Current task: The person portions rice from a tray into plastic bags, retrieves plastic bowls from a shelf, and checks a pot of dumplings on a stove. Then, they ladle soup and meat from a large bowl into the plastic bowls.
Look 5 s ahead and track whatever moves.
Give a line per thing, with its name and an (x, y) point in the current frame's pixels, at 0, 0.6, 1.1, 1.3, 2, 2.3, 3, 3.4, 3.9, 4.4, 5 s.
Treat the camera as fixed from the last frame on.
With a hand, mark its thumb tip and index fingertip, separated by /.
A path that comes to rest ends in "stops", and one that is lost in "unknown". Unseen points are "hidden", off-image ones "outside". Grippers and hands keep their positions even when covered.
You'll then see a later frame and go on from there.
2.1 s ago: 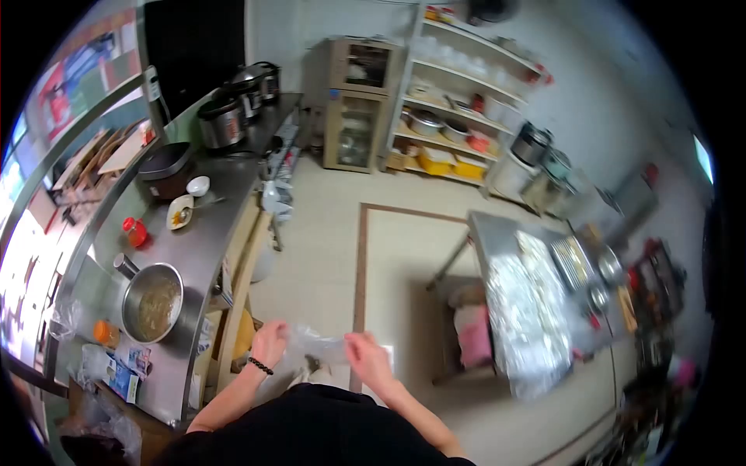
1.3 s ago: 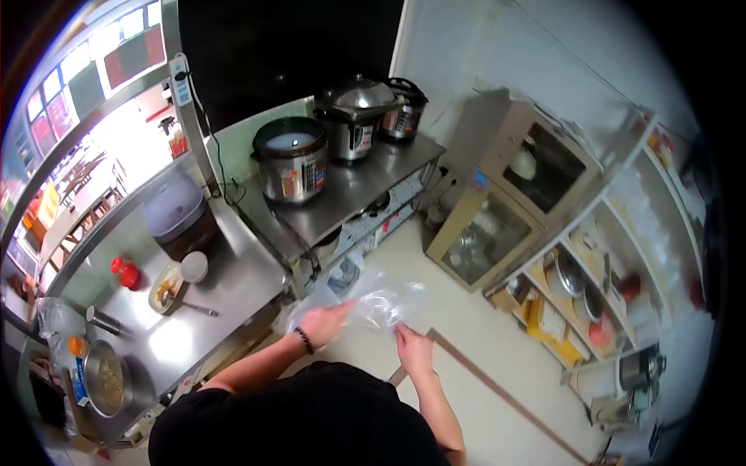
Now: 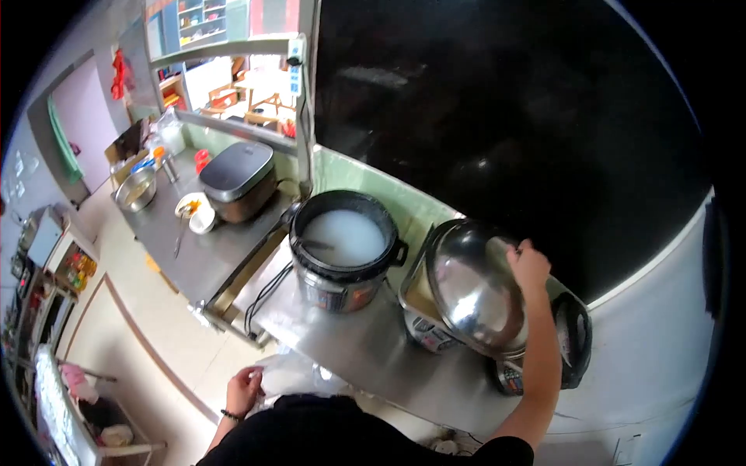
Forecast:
domed steel lid: (478, 288) (607, 424) (415, 223) (259, 178) (275, 196) stops
clear plastic bag: (291, 375) (239, 356) (222, 342) (202, 369) (161, 380) (155, 329) (168, 361) (301, 343) (522, 380) (577, 401) (501, 289)
clear plastic bag: hidden hidden hidden hidden hidden hidden hidden (245, 344) (388, 348) (475, 340) (383, 349)
crumpled clear plastic wrap: hidden (513, 322) (513, 322) (513, 322) (513, 322) (513, 322) (513, 322) (513, 322) (513, 322) (513, 322) (413, 365)
left hand: (259, 375)/(260, 372) (207, 342)/(212, 340) (192, 335)/(200, 333) (174, 357)/(180, 354) (143, 371)/(144, 364) (140, 323)/(140, 308) (169, 317)/(174, 314) (231, 335)/(263, 299) (461, 419)/(481, 413) (522, 321)/(524, 309) (404, 330)/(406, 326)
right hand: (512, 248)/(524, 248) (632, 436)/(627, 433) (486, 195)/(500, 186) (261, 111)/(286, 112) (254, 155)/(278, 156) (196, 220)/(196, 212) (158, 336)/(154, 346) (305, 353)/(337, 316) (549, 380)/(543, 359) (607, 404)/(597, 372) (478, 280)/(504, 264)

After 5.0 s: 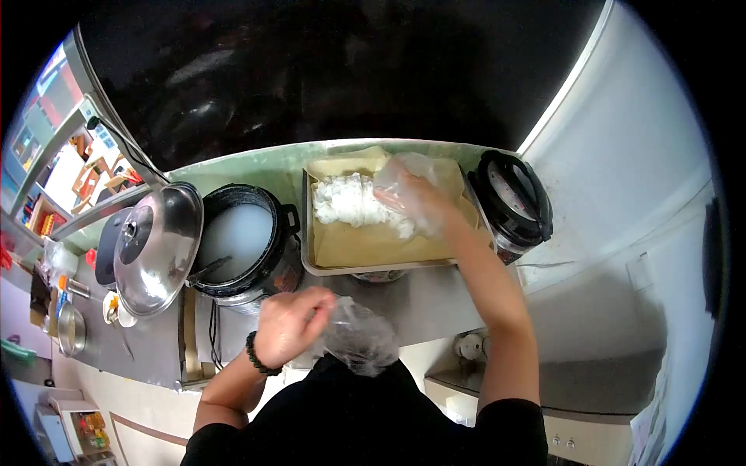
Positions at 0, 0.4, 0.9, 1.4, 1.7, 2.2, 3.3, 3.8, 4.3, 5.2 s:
clear plastic bag: (410, 191) (369, 183) (370, 201) (417, 169) (423, 171) (411, 188) (476, 171) (443, 183) (444, 194) (443, 174)
clear plastic bag: (334, 320) (298, 346) (286, 331) (319, 306) (326, 313) (328, 312) (341, 317) (352, 324) (321, 321) (331, 327)
crumpled clear plastic wrap: (359, 334) (331, 293) stops
clump of white rice: (356, 202) (356, 202) (356, 202) (365, 198) (378, 198) (366, 202) (395, 204) stops
left hand: (325, 308)/(324, 303) (309, 305)/(305, 300) (304, 287)/(301, 275) (321, 243)/(331, 240) (327, 247)/(337, 243) (328, 250)/(335, 253) (321, 239)/(321, 223) (336, 259)/(337, 245) (301, 262)/(307, 252) (302, 270)/(307, 261)
right hand: (378, 199)/(398, 163) (335, 192)/(373, 163) (344, 199)/(371, 171) (409, 154)/(415, 145) (414, 164)/(424, 145) (391, 186)/(415, 161) (475, 159)/(463, 151) (429, 191)/(433, 166) (436, 212)/(426, 172) (441, 174)/(433, 147)

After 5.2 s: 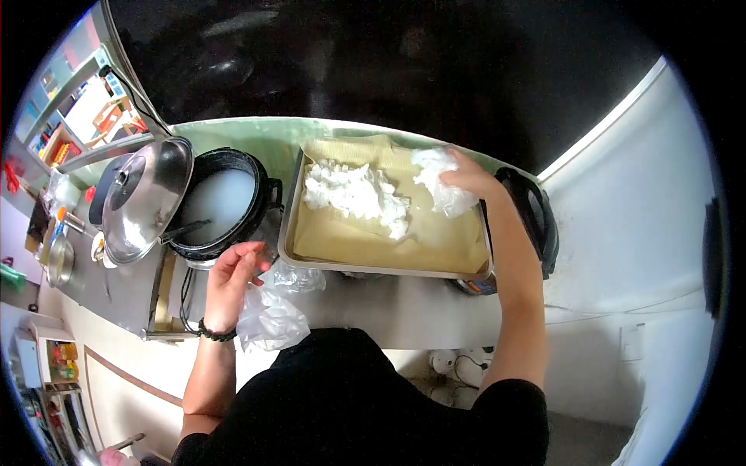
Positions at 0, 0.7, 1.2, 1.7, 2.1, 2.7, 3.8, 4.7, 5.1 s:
clear plastic bag: (445, 181) (460, 158) (441, 170) (462, 152) (496, 156) (468, 167) (398, 147) (416, 160) (443, 136)
clear plastic bag: (270, 319) (296, 318) (311, 301) (344, 224) (313, 201) (402, 211) (315, 168) (382, 196) (343, 222)
left hand: (253, 255)/(262, 246) (300, 246)/(310, 238) (330, 218)/(345, 216) (394, 181)/(374, 126) (355, 176)/(348, 164) (409, 140)/(418, 144) (337, 90)/(352, 91) (425, 121)/(431, 126) (367, 96)/(392, 81)
right hand: (442, 180)/(442, 150) (486, 144)/(460, 119) (459, 145)/(446, 140) (433, 139)/(441, 118) (468, 138)/(476, 126) (494, 159)/(473, 136) (455, 124)/(446, 114) (448, 144)/(452, 159) (494, 101)/(490, 113)

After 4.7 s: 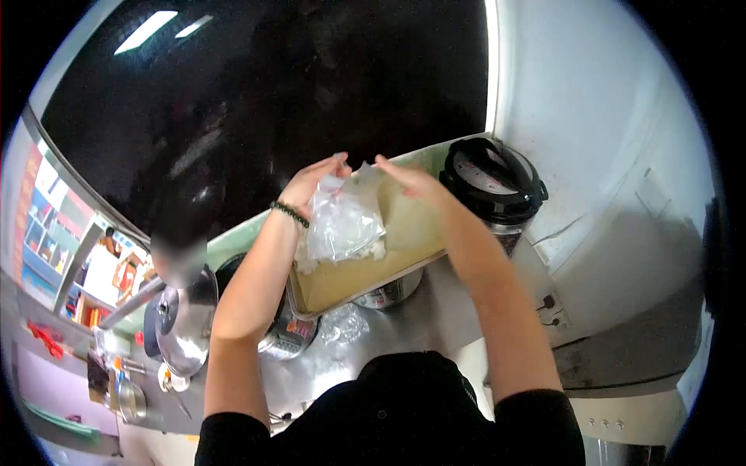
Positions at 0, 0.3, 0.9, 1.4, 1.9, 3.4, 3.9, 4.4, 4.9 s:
clear plastic bag: (361, 186) (348, 160) (508, 298) (472, 284) (465, 284) stops
clear plastic bag: (343, 225) (308, 251) (452, 350) (437, 330) (455, 313) (450, 302) (457, 313) (458, 226) (440, 201)
left hand: (335, 157)/(344, 158) (273, 171)/(288, 152) (474, 290)/(473, 277) (453, 284)/(448, 275) (442, 274)/(444, 278) (447, 313)/(448, 307) (436, 280)/(443, 281) (438, 285)/(420, 262) (362, 309)/(351, 279)
right hand: (375, 160)/(394, 167) (363, 111)/(368, 120) (542, 267)/(533, 261) (504, 271)/(502, 258) (497, 269)/(501, 258) (483, 301)/(482, 307) (465, 300)/(452, 303) (455, 208)/(444, 199) (411, 178)/(411, 167)

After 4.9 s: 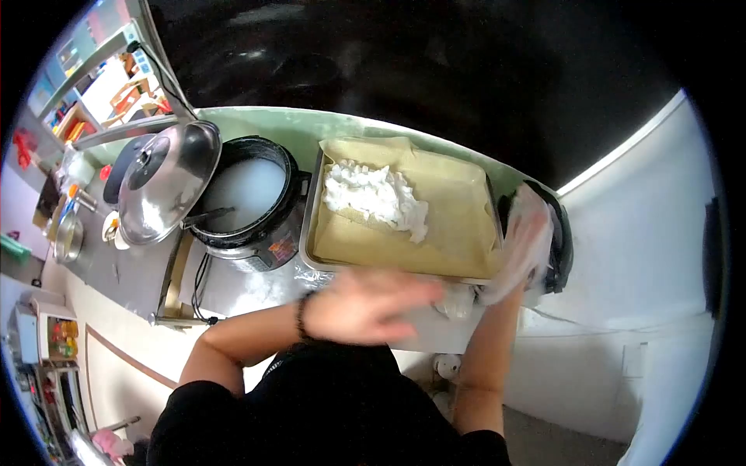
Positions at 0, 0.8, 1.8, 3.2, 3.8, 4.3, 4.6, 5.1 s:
lined metal tray: (403, 212) (430, 209) (425, 209) (422, 206) stops
clear plastic bag: (520, 247) (396, 189) (381, 190) (399, 167) (444, 173) (437, 185) (446, 177) (473, 168)
clump of white rice: (374, 196) (385, 188) (374, 192) (388, 167) (412, 183) (410, 183) (414, 180) (471, 152)
left hand: (396, 307)/(412, 276) (361, 213)/(358, 193) (355, 268)/(356, 260) (350, 265)/(353, 261) (352, 268)/(355, 262) (351, 268)/(353, 261) (348, 267)/(350, 261) (359, 286)/(368, 253)
right hand: (515, 209)/(516, 194) (362, 180)/(386, 164) (355, 201)/(374, 186) (389, 172)/(393, 149) (413, 177)/(426, 152) (405, 200)/(417, 159) (415, 182)/(422, 152) (505, 147)/(483, 132)

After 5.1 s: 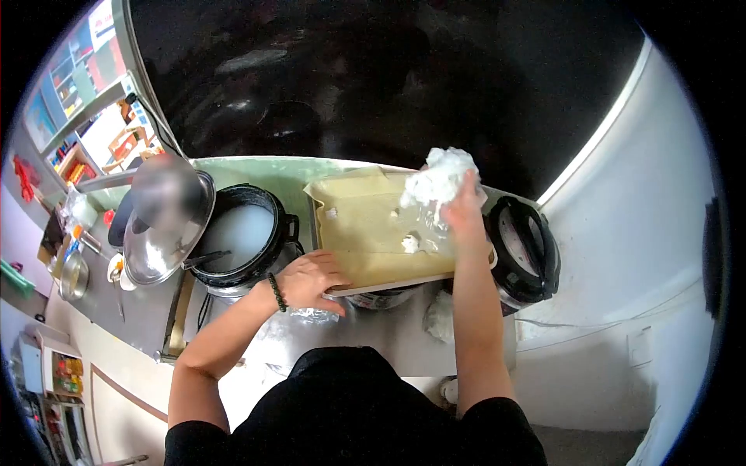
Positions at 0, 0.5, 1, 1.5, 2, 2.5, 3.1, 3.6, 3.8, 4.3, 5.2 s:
clear plastic bag: (441, 192) (424, 188) (440, 191) (428, 176) (410, 207) (412, 182) (384, 176) (397, 172) (381, 178) (456, 273) (386, 329)
clump of white rice: (438, 178) (425, 173) (443, 175) (441, 148) (414, 211) (412, 184) (387, 185) (398, 179) (377, 189) (455, 274) (384, 325)
left hand: (342, 311)/(348, 282) (379, 211)/(369, 203) (371, 195)/(365, 195) (408, 187)/(427, 214) (395, 155)/(405, 156) (412, 140)/(420, 124) (332, 150)/(330, 160) (353, 122)/(354, 120) (342, 112)/(343, 112) (400, 244)/(409, 179) (376, 318)/(382, 314)
right hand: (466, 168)/(446, 158) (445, 159)/(427, 150) (459, 163)/(445, 154) (458, 141)/(436, 132) (431, 199)/(410, 195) (449, 177)/(421, 180) (434, 133)/(426, 131) (443, 138)/(430, 113) (446, 143)/(433, 120) (553, 252)/(539, 215) (376, 348)/(381, 341)

